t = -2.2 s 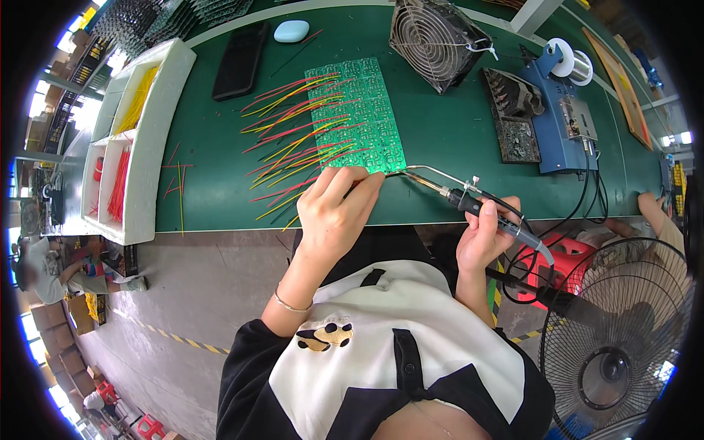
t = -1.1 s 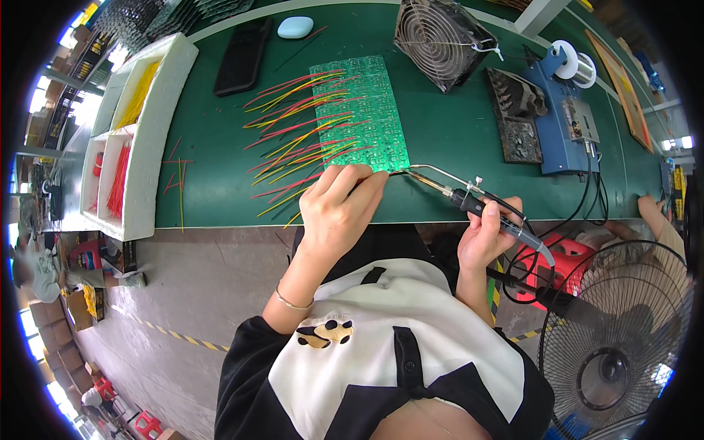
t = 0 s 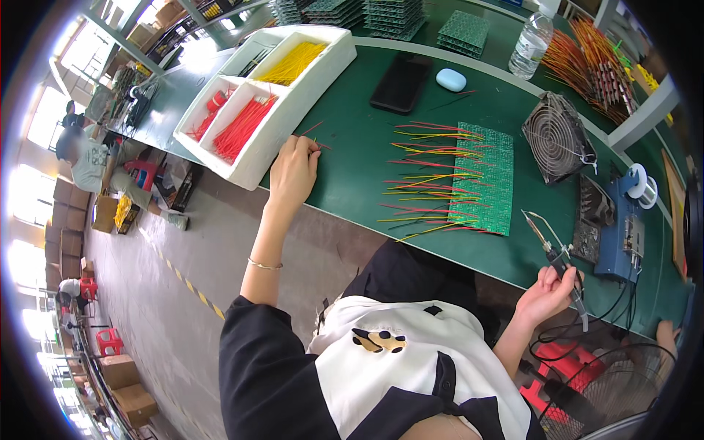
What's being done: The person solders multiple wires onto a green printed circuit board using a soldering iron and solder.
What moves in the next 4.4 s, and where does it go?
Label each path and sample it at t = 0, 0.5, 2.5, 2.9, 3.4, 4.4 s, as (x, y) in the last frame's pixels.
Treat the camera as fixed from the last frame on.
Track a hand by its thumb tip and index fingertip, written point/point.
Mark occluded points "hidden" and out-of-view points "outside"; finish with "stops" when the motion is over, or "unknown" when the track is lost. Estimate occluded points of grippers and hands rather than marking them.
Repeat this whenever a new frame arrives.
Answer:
soldering iron with solder feed tube: (559, 264) (557, 266) (541, 256) (541, 256) (541, 256) (554, 257)
red wire: (311, 129) (435, 176) hidden hidden hidden (476, 207)
left hand: (318, 152)/(312, 149) (428, 178)/(430, 172) unknown
right hand: (576, 268)/(565, 277) (575, 272)/(567, 280) (556, 260)/(552, 269) (557, 261)/(550, 267) (555, 260)/(550, 266) (570, 264)/(563, 273)

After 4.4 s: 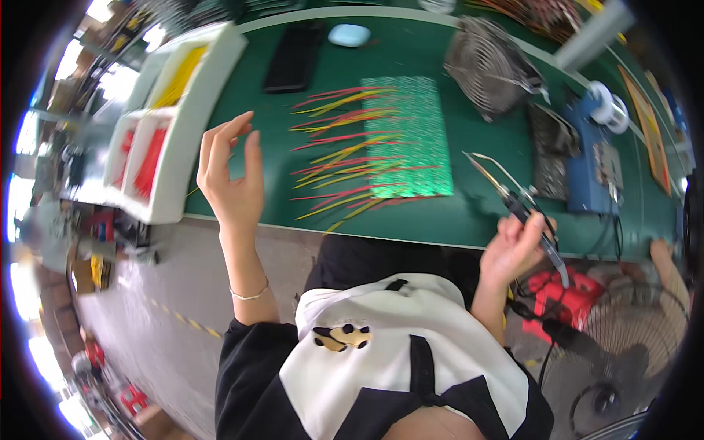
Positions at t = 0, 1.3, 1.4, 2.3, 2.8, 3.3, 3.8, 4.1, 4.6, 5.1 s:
soldering iron with solder feed tube: (518, 209) (517, 193) (511, 191) (503, 182) (500, 182) stops
red wire: hidden (333, 115) (395, 128) (425, 140) (436, 141) stops
left hand: (253, 134)/(250, 116) (318, 123)/(321, 116) (382, 136)/(388, 129) (428, 140)/(421, 134) (431, 146)/(428, 141) (425, 146)/(428, 143) stops
right hand: (539, 215)/(533, 225) (537, 198)/(530, 206) (529, 193)/(524, 201) (517, 187)/(515, 189) (515, 187)/(515, 190) (513, 188)/(514, 193) stops

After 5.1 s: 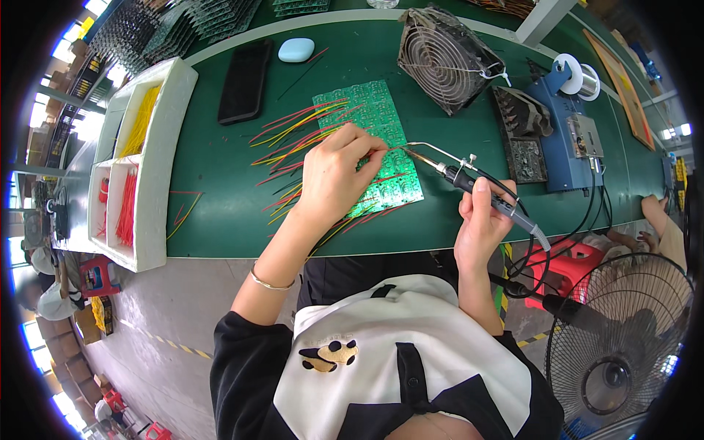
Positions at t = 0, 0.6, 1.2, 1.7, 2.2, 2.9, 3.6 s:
soldering iron with solder feed tube: (463, 180) (471, 177) (484, 178) (472, 176) (472, 176) (470, 176) (462, 169)
red wire: (387, 148) (378, 150) (367, 166) stops
red wire: hidden hidden hidden (173, 199) (308, 99) (375, 119) (384, 139)
left hand: (378, 154)/(378, 148) (374, 154)/(374, 147) (174, 215)/(174, 211) (169, 205)/(166, 207) (298, 101)/(299, 94) (366, 135)/(371, 127) (374, 147)/(376, 140)
right hand: (480, 181)/(480, 188) (490, 177)/(490, 189) (501, 175)/(497, 186) (489, 178)/(489, 187) (492, 176)/(489, 185) (488, 179)/(487, 186) (479, 171)/(480, 177)

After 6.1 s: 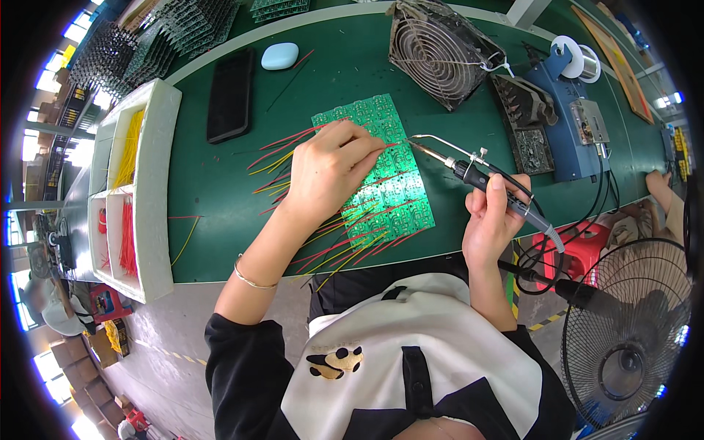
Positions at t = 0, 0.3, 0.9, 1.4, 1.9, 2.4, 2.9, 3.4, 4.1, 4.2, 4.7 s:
soldering iron with solder feed tube: (474, 177) (473, 163) (470, 132) (471, 144) (461, 142) (461, 143) (464, 141) (498, 144) (510, 144) stops
red wire: hidden (383, 145) (368, 159) stops
red wire: hidden hidden (357, 107) (376, 120) (374, 120) (374, 119) (378, 117) (365, 135) stops
bunch of black wires: (104, 167) (104, 167) (104, 167) (104, 167) (104, 167) (104, 167) (104, 167) (104, 167) (127, 148) (124, 151) (93, 139)

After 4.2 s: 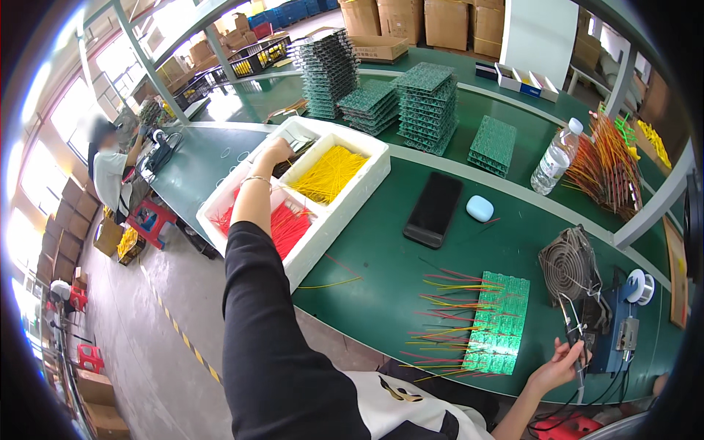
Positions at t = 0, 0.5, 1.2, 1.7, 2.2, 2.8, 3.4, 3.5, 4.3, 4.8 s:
soldering iron with solder feed tube: (575, 338) (573, 339) (571, 334) (564, 339) (553, 342) (547, 340) (556, 328) stops
bunch of black wires: (293, 153) (281, 119) (510, 247) (515, 273) (494, 278) (489, 287) stops
left hand: (293, 154)/(290, 152) (276, 132)/(273, 129) (496, 242)/(493, 236) (505, 278)/(506, 272) (496, 286)/(490, 287) (493, 294)/(494, 288) (489, 299)/(491, 296) stops
right hand: (581, 345)/(577, 346) (579, 343)/(572, 349) (570, 338)/(570, 333) (567, 347)/(567, 340) (556, 351)/(556, 346) (553, 345)/(552, 341) (569, 330)/(563, 325) stops

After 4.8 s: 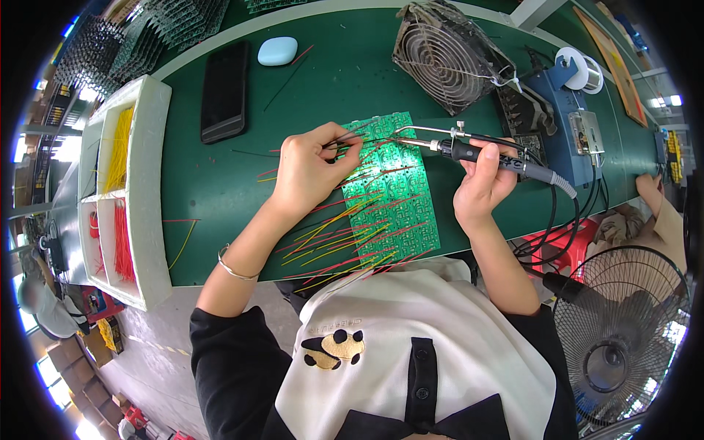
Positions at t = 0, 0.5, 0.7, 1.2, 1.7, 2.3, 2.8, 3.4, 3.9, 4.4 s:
soldering iron with solder feed tube: (466, 153) (476, 150) (491, 154) (492, 154) (489, 155) (488, 155) (488, 157) (484, 157) stops
bunch of black wires: (340, 140) (339, 141) (341, 137) (322, 87) (345, 122) (350, 137) (361, 148) stops
left hand: (352, 148)/(348, 143) (352, 148)/(348, 145) (350, 145)/(348, 143) (331, 100)/(329, 96) (359, 133)/(357, 126) (362, 130)/(361, 122) (378, 143)/(376, 135) stops
right hand: (490, 146)/(477, 143) (500, 143)/(483, 141) (519, 151)/(498, 147) (518, 150)/(499, 148) (510, 148)/(495, 148) (511, 149)/(496, 150) (510, 153)/(496, 153) (507, 152)/(492, 153) (508, 152)/(492, 152) (500, 153)/(489, 151)

